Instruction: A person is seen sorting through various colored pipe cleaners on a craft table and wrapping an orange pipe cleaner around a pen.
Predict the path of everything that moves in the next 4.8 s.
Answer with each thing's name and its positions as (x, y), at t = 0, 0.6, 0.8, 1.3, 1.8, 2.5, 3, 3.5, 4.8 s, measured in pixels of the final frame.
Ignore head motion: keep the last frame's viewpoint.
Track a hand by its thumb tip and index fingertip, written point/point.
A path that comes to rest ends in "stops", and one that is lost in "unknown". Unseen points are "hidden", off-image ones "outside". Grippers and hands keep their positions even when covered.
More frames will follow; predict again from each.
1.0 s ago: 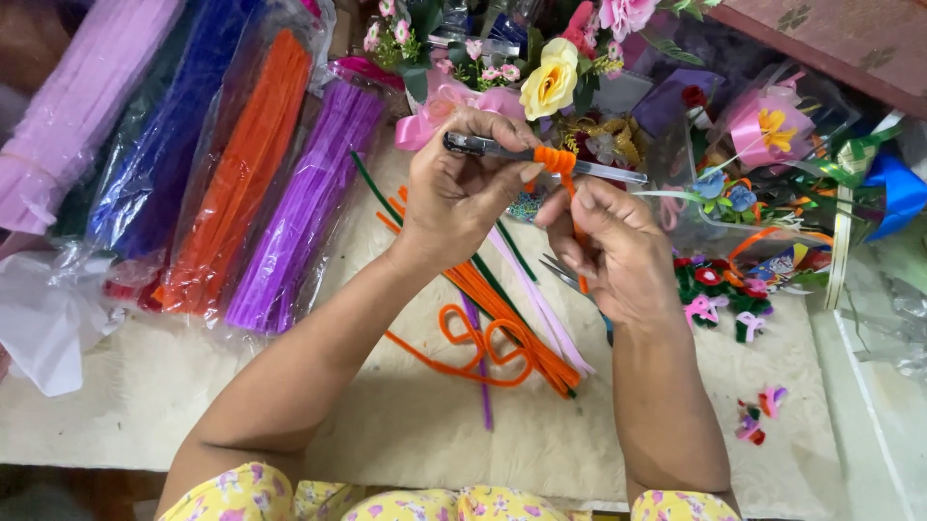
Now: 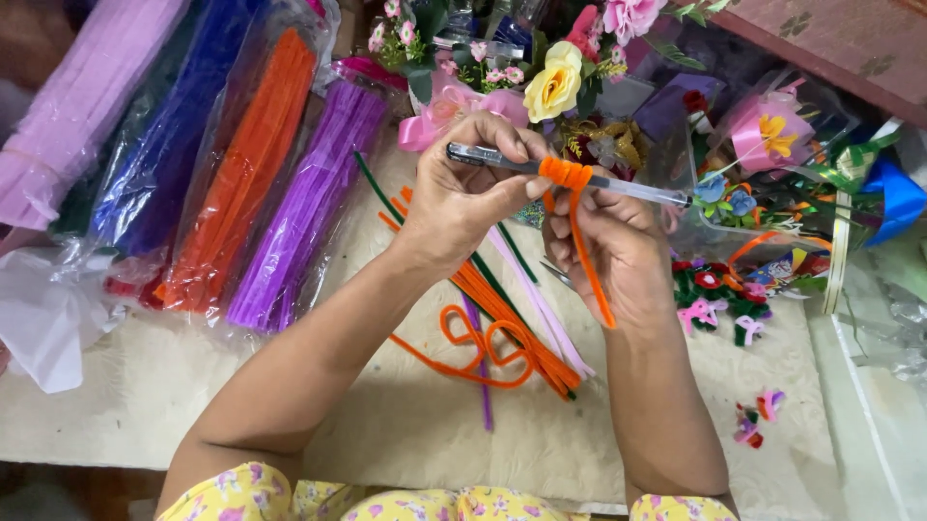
clear pen with black cap: (568, 174) (579, 197) (578, 191) (581, 185) (594, 172) (573, 169) (557, 208) (542, 206) (549, 168)
coiled orange pipe cleaner: (571, 182) (574, 201) (572, 196) (576, 189) (578, 181) (563, 183) (561, 205) (536, 223) (546, 209)
left hand: (546, 181)/(520, 156) (556, 197)/(533, 173) (549, 192)/(528, 171) (561, 194)/(540, 170) (542, 180)/(566, 151) (554, 202)/(573, 166) (544, 214)/(572, 186) (556, 206)/(554, 184) (545, 181)/(548, 174)
right hand: (576, 202)/(560, 205) (571, 219)/(540, 225) (572, 207)/(540, 224) (575, 198)/(562, 214) (584, 196)/(570, 203) (570, 198)/(551, 211) (566, 210)/(560, 220) (561, 215)/(540, 212) (587, 186)/(572, 178)

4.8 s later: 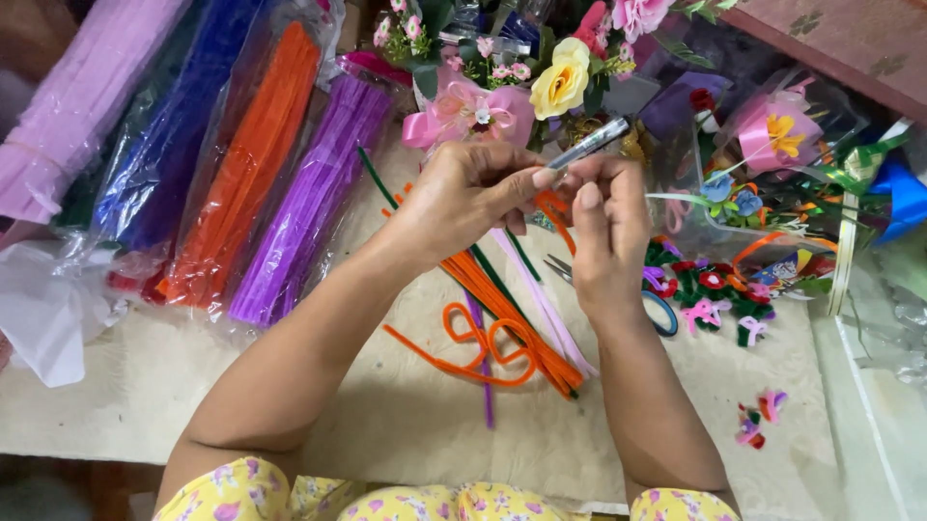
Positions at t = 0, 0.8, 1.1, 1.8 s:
clear pen with black cap: (556, 165) (596, 215) (598, 214) hidden
coiled orange pipe cleaner: (552, 207) (565, 236) (565, 243) (547, 234)
left hand: (552, 179)/(554, 172) (561, 228)/(573, 218) (565, 222)/(570, 219) (533, 231)/(558, 231)
right hand: (594, 184)/(579, 175) (638, 197)/(612, 200) (630, 209)/(602, 208) (549, 240)/(573, 224)

